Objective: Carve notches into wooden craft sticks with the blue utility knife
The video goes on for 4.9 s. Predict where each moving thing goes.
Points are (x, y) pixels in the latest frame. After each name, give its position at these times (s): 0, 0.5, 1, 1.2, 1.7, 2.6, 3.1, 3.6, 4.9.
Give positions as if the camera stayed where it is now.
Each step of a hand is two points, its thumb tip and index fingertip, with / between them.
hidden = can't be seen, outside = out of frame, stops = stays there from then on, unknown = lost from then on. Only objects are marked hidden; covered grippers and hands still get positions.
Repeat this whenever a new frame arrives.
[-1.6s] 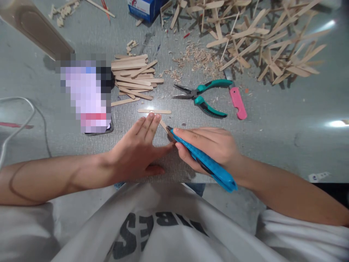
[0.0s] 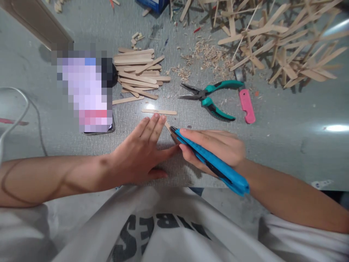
blue utility knife: (210, 160) (209, 161) (210, 162) (213, 159) (210, 160) (210, 161) (209, 163) (212, 166) (221, 160)
right hand: (183, 144)/(176, 136) (182, 143)/(174, 135) (183, 143)/(176, 136) (185, 142)/(179, 133) (183, 142)/(176, 134) (184, 144)/(177, 137) (185, 147)/(175, 139) (187, 148)/(175, 141) (192, 147)/(184, 131)

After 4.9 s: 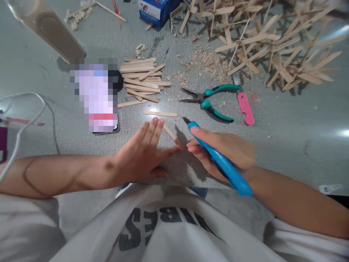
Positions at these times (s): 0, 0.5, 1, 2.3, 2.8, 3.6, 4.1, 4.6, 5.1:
blue utility knife: (218, 158) (187, 147) (190, 142) hidden hidden (233, 149) (238, 147) (233, 160) (229, 156)
wooden craft stick: (171, 134) (165, 140) (169, 147) (173, 145) (170, 145) stops
left hand: (164, 173)/(180, 140) (166, 171)/(160, 147) (167, 160)/(163, 159) (168, 154)/(182, 134) (168, 153)/(181, 138) (169, 167)/(177, 132) (167, 163)/(177, 131) stops
right hand: (191, 146)/(183, 131) (173, 149)/(171, 134) (182, 140)/(172, 130) unknown

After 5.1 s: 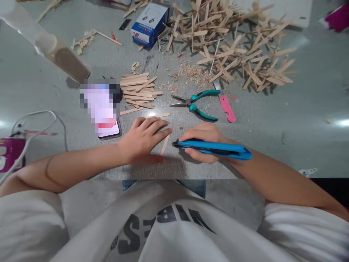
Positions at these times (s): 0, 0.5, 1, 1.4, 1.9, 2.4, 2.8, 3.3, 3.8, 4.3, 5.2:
blue utility knife: (213, 148) (204, 149) (203, 150) (203, 150) (204, 148) (203, 149) (203, 149) (203, 149) (203, 150) (203, 152) (206, 156)
left hand: (165, 159)/(171, 130) (166, 158)/(170, 129) (166, 158)/(170, 129) (166, 158)/(170, 129) (166, 156)/(170, 129) (167, 156)/(170, 129) (167, 155)/(170, 129) (167, 155)/(170, 129) (167, 154)/(171, 131) (165, 152)/(171, 132) (164, 152)/(170, 131)
right hand: (186, 149)/(180, 144) (180, 149)/(172, 144) (179, 150)/(171, 146) (179, 150)/(169, 145) (179, 148)/(171, 142) (178, 150)/(169, 145) (179, 150)/(170, 145) (179, 150)/(169, 146) (179, 149)/(171, 146) (179, 150)/(171, 146) (182, 151)/(174, 148)

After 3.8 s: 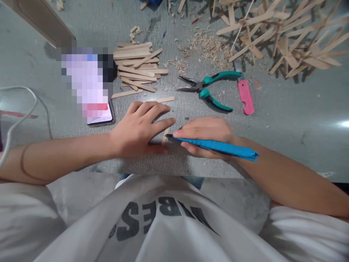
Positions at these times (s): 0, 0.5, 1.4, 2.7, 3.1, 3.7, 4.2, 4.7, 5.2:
blue utility knife: (213, 146) (213, 149) (216, 154) (204, 167) (204, 166) (205, 165) (205, 166) (207, 171) (206, 165)
right hand: (182, 143)/(173, 139) (182, 144)/(174, 139) (185, 146)/(176, 141) (184, 156)/(170, 152) (186, 156)/(171, 150) (191, 156)/(172, 151) (192, 157)/(172, 152) (184, 161)/(179, 157) (181, 152)/(176, 150)

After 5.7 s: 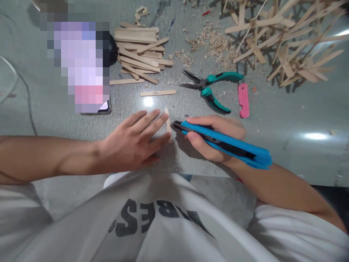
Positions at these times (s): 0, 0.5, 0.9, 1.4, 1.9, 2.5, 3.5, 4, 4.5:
blue utility knife: (221, 143) (222, 139) (222, 140) (214, 148) (206, 155) (204, 159) (206, 158) (207, 158) (207, 150)
wooden craft stick: (168, 125) (170, 120) (171, 121) (172, 124) (172, 124) (172, 124) (165, 129) stops
left hand: (159, 154)/(168, 134) (158, 158)/(170, 131) (158, 157)/(175, 135) (158, 158)/(178, 137) (157, 160)/(175, 136) (157, 157)/(176, 134) (159, 119)/(155, 120) (150, 121)/(153, 124) (157, 118)/(151, 126)
right hand: (187, 134)/(185, 126) (187, 128)/(185, 121) (187, 129)/(184, 121) (185, 134)/(181, 124) (182, 136)/(177, 127) (183, 139)/(180, 129) (180, 144)/(177, 140) (180, 145)/(174, 141) (176, 141)/(171, 139)

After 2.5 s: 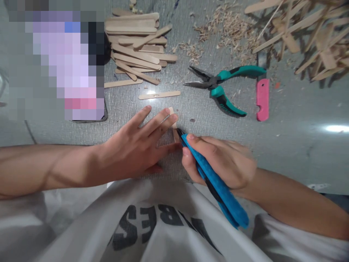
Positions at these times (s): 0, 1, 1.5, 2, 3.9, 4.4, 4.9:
blue utility knife: (213, 178) (215, 175) (216, 174) (216, 165) (219, 163) (219, 167) (218, 167)
wooden craft stick: (175, 129) (167, 136) (165, 137) (165, 135) stops
left hand: (159, 165)/(180, 141) (160, 126)/(156, 125) (150, 128)/(154, 130) (158, 125)/(152, 131) (153, 125)/(150, 130) stops
right hand: (187, 150)/(184, 141) (183, 155)/(180, 151) (184, 156)/(177, 154) (180, 152)/(174, 149) (184, 146)/(195, 160) (174, 138)/(204, 168) (174, 138)/(193, 164)

